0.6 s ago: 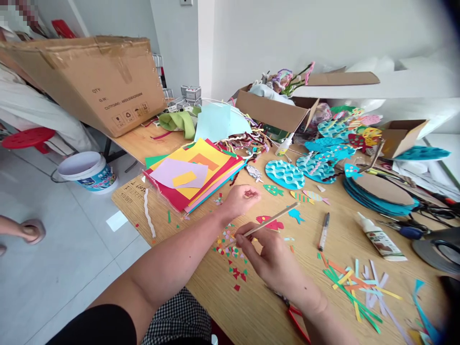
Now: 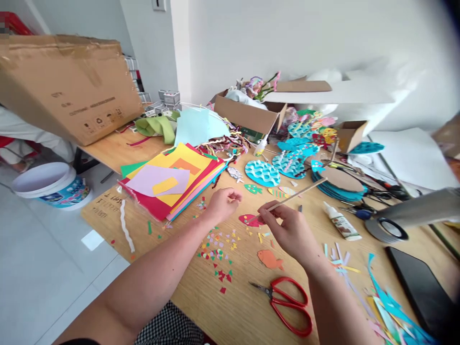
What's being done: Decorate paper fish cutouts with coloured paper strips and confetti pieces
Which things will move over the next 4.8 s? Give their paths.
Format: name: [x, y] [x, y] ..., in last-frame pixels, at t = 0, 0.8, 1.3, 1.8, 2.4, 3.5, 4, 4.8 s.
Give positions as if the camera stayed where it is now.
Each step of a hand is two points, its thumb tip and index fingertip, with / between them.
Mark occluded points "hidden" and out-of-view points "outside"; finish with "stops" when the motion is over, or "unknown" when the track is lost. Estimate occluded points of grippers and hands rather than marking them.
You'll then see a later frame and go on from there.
thin wooden stick: [291, 197] [281, 199] [280, 199] [279, 199] [279, 199] [281, 198] [281, 198] [252, 222]
left hand: [237, 202]/[244, 199] [240, 215]/[251, 212] [239, 215]/[251, 213] [240, 216]/[250, 217] [241, 217]/[251, 223] [239, 216]/[251, 222] [240, 219]/[252, 224] [236, 200]/[245, 193]
right hand: [261, 211]/[258, 219] [263, 209]/[259, 215] [263, 210]/[258, 215] [263, 210]/[259, 215] [263, 209]/[259, 214] [264, 207]/[260, 212] [265, 207]/[261, 213] [236, 235]/[233, 242]

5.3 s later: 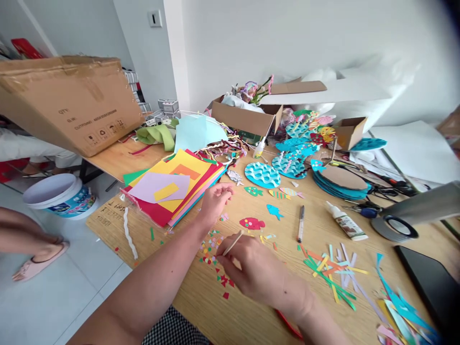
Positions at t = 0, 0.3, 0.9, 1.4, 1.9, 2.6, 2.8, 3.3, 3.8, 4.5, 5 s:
thin wooden stick: [229, 248] [223, 261] [250, 228] [235, 237] [233, 238] [244, 230] [243, 229] [246, 224] [293, 202] [283, 202] [280, 202]
left hand: [232, 193]/[236, 186] [231, 189]/[234, 184] [228, 187]/[230, 183] [228, 186]/[229, 183] [228, 187]/[230, 182] [227, 187]/[229, 183] [227, 187]/[229, 182] [228, 187]/[229, 182] [230, 188]/[231, 183] [242, 209]/[248, 205] [241, 215]/[249, 211]
right hand: [224, 256]/[219, 265] [216, 268]/[215, 277] [231, 241]/[226, 247] [218, 246]/[214, 255] [217, 248]/[213, 257] [222, 242]/[218, 249] [225, 239]/[222, 246] [229, 233]/[225, 240] [258, 213]/[255, 224] [267, 209]/[263, 216] [266, 211]/[263, 216]

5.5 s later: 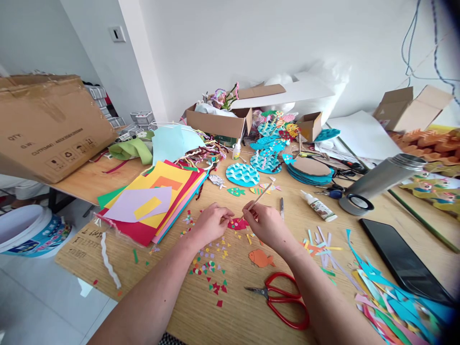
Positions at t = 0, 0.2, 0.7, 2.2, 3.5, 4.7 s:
thin wooden stick: [257, 199] [257, 199] [257, 200] [260, 199] [212, 268] [217, 252]
left hand: [226, 220]/[234, 216] [227, 220]/[234, 217] [227, 220]/[234, 217] [227, 224]/[238, 223] [217, 206]/[225, 202] [212, 199]/[217, 193]
right hand: [246, 210]/[244, 216] [246, 210]/[243, 216] [246, 210]/[244, 216] [249, 208]/[245, 213] [206, 282]/[202, 294] [202, 258]/[197, 267]

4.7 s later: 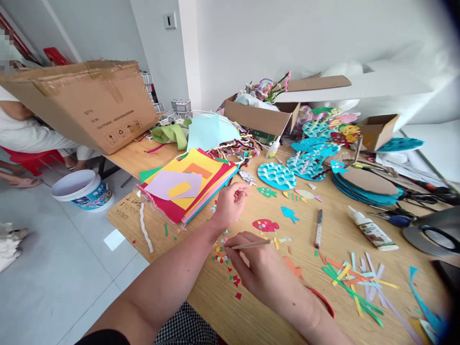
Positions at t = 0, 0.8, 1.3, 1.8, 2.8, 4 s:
thin wooden stick: [248, 246] [268, 223] [267, 222] [254, 233] [256, 227] [300, 204]
left hand: [244, 194]/[251, 189] [242, 192]/[248, 186] [238, 188]/[243, 182] [239, 186]/[241, 180] [240, 188]/[244, 181] [262, 210]/[269, 205]
right hand: [231, 248]/[225, 255] [245, 233]/[243, 242] [245, 230]/[242, 238] [240, 237]/[235, 244] [242, 232]/[240, 241] [285, 212]/[283, 223]

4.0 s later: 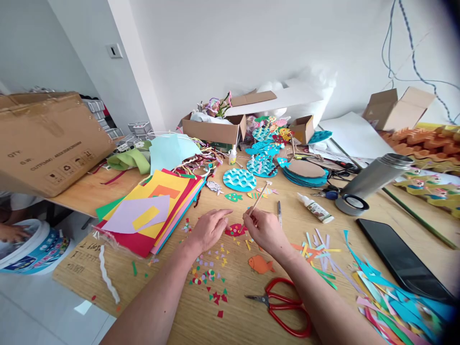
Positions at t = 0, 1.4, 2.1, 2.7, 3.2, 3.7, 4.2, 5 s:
thin wooden stick: [255, 204] [254, 205] [256, 204] [264, 199] [259, 202] [243, 217] [233, 233] [268, 204]
left hand: [227, 218]/[233, 211] [230, 232]/[239, 231] [230, 234]/[240, 234] [223, 224]/[232, 217] [219, 226]/[232, 227] [218, 223]/[227, 225] [209, 215]/[219, 208] [201, 206]/[207, 195]
right hand: [246, 214]/[246, 225] [247, 215]/[246, 224] [247, 214]/[246, 223] [251, 208]/[251, 218] [249, 211]/[250, 223] [227, 232]/[230, 242] [216, 245]/[215, 255] [236, 218]/[238, 227]

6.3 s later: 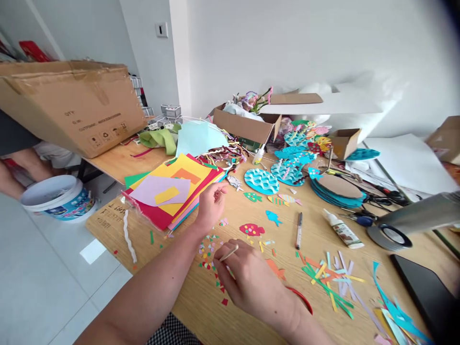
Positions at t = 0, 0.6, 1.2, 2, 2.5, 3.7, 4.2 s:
thin wooden stick: [227, 255] [244, 237] [240, 243] [286, 208] [281, 209] stops
left hand: [221, 194]/[228, 186] [221, 194]/[227, 185] [221, 195]/[229, 186] [225, 197]/[232, 189] [226, 198]/[232, 190] [241, 224]/[255, 225] [247, 230]/[256, 231]
right hand: [219, 260]/[218, 272] [231, 247]/[229, 256] [220, 249]/[213, 253] [268, 215]/[266, 225] [268, 216]/[266, 225] [270, 216]/[267, 228] [272, 218]/[269, 228]

